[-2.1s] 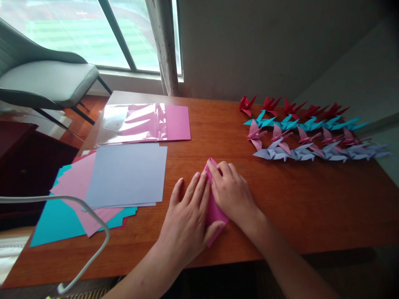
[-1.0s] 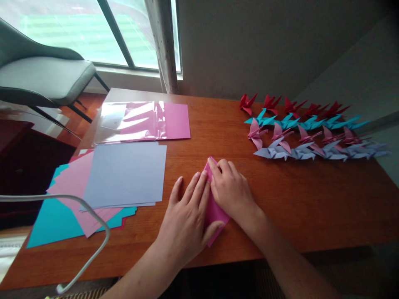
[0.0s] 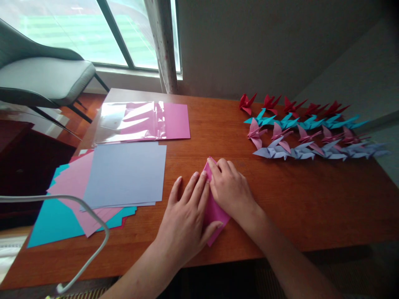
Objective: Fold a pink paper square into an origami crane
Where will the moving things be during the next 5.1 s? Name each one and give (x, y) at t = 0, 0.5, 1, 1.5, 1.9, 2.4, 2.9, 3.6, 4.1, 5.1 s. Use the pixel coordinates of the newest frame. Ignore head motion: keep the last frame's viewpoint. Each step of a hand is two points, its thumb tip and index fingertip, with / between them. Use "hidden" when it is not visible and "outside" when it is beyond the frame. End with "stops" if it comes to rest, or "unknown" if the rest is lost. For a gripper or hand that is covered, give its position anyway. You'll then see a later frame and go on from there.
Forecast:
left hand: (223, 220)/(213, 181) (223, 221)/(213, 181) (224, 221)/(212, 181) (222, 224)/(211, 185) (221, 223)/(211, 185) (222, 225)/(212, 188) (221, 225)/(211, 191) (222, 225)/(213, 189) (221, 224)/(213, 189) (222, 225)/(210, 191)
right hand: (214, 177)/(209, 159) (214, 173)/(211, 156) (215, 176)/(209, 158) (214, 175)/(209, 158) (213, 181)/(203, 170) (212, 182)/(202, 170) (211, 186)/(198, 183) (222, 161)/(211, 153) (214, 183)/(202, 175) (208, 186)/(197, 186)

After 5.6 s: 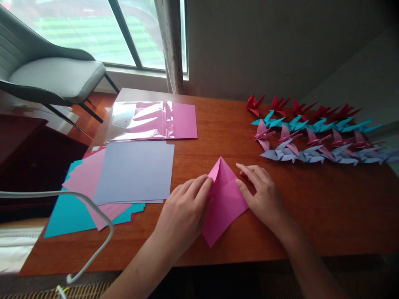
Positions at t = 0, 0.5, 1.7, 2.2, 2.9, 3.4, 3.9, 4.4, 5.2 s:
bright pink creased origami square: (216, 199) (217, 213) (208, 199) (208, 199) (206, 199) stops
left hand: (206, 197)/(213, 180) (199, 188)/(201, 168) (205, 184)/(209, 168) (199, 182)/(207, 167) (199, 176)/(207, 158) (199, 176)/(207, 157) (201, 196)/(206, 182) (202, 196)/(206, 182) (205, 203)/(213, 186)
right hand: (238, 181)/(235, 165) (238, 189)/(239, 168) (230, 191)/(234, 196) (226, 198)/(219, 185) (226, 203)/(212, 190) (223, 204)/(211, 192) (223, 201)/(211, 190) (221, 202)/(210, 190) (220, 178)/(216, 172)

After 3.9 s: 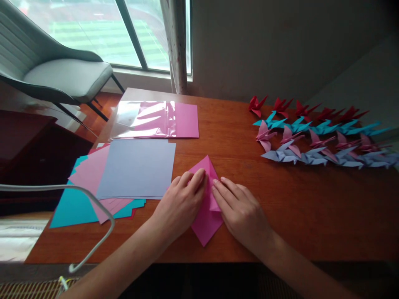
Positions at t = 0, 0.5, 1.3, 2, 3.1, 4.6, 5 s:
left hand: (201, 194)/(206, 181) (202, 194)/(206, 181) (204, 201)/(213, 185) stops
right hand: (222, 200)/(211, 188) (220, 200)/(210, 189) (219, 177)/(216, 170) (210, 157)/(214, 161) (214, 156)/(216, 161) (217, 177)/(220, 174) (213, 166)/(219, 168)

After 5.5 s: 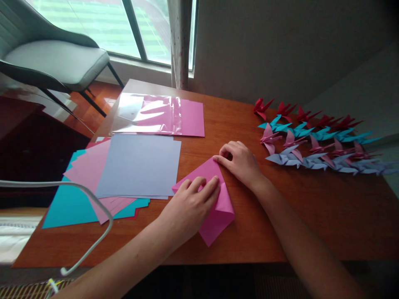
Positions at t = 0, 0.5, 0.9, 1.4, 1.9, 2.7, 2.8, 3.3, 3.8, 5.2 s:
left hand: (210, 202)/(220, 186) (209, 202)/(220, 186) (210, 202)/(220, 186) (209, 201)/(220, 186) (209, 200)/(220, 184) (210, 199)/(221, 185) (210, 198)/(218, 179) (212, 198)/(217, 185) (211, 198)/(217, 184) (201, 180)/(203, 171)
right hand: (214, 157)/(223, 159) (218, 151)/(222, 157) (223, 179)/(227, 177) (215, 159)/(222, 160) (214, 150)/(221, 155) (227, 178)/(229, 171) (235, 178)/(228, 168) (241, 186)/(237, 177) (229, 180)/(229, 175) (230, 186)/(221, 170)

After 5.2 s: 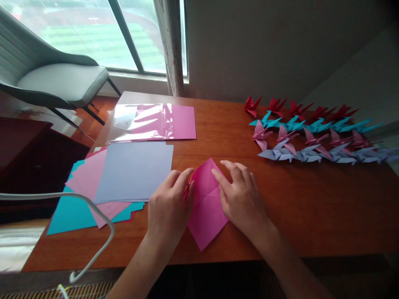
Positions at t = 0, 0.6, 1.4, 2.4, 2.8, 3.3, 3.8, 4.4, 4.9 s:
left hand: (192, 181)/(194, 172) (209, 209)/(205, 180) (222, 236)/(208, 188) (226, 232)/(210, 187) (225, 230)/(209, 187) (226, 229)/(210, 187) (225, 229)/(209, 187) (225, 227)/(209, 186) (224, 232)/(209, 192)
right hand: (222, 186)/(212, 170) (219, 184)/(209, 170) (217, 185)/(208, 168) (213, 179)/(206, 163) (212, 180)/(207, 163) (212, 178)/(206, 162) stops

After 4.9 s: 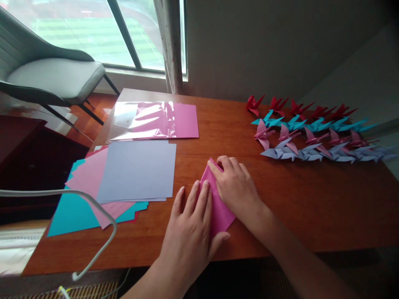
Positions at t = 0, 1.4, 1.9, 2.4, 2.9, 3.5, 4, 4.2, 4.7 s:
left hand: (230, 230)/(214, 191) (227, 236)/(214, 195) (229, 236)/(215, 194) (229, 237)/(213, 197) (228, 235)/(214, 195) (230, 237)/(215, 194) (229, 236)/(214, 196) (230, 238)/(215, 195) (221, 230)/(216, 197)
right hand: (216, 174)/(210, 162) (215, 173)/(210, 161) (210, 184)/(204, 174) (208, 192)/(199, 184) (214, 177)/(205, 167) (211, 177)/(203, 166) (212, 188)/(200, 183) (215, 177)/(204, 169) (225, 163)/(215, 154)

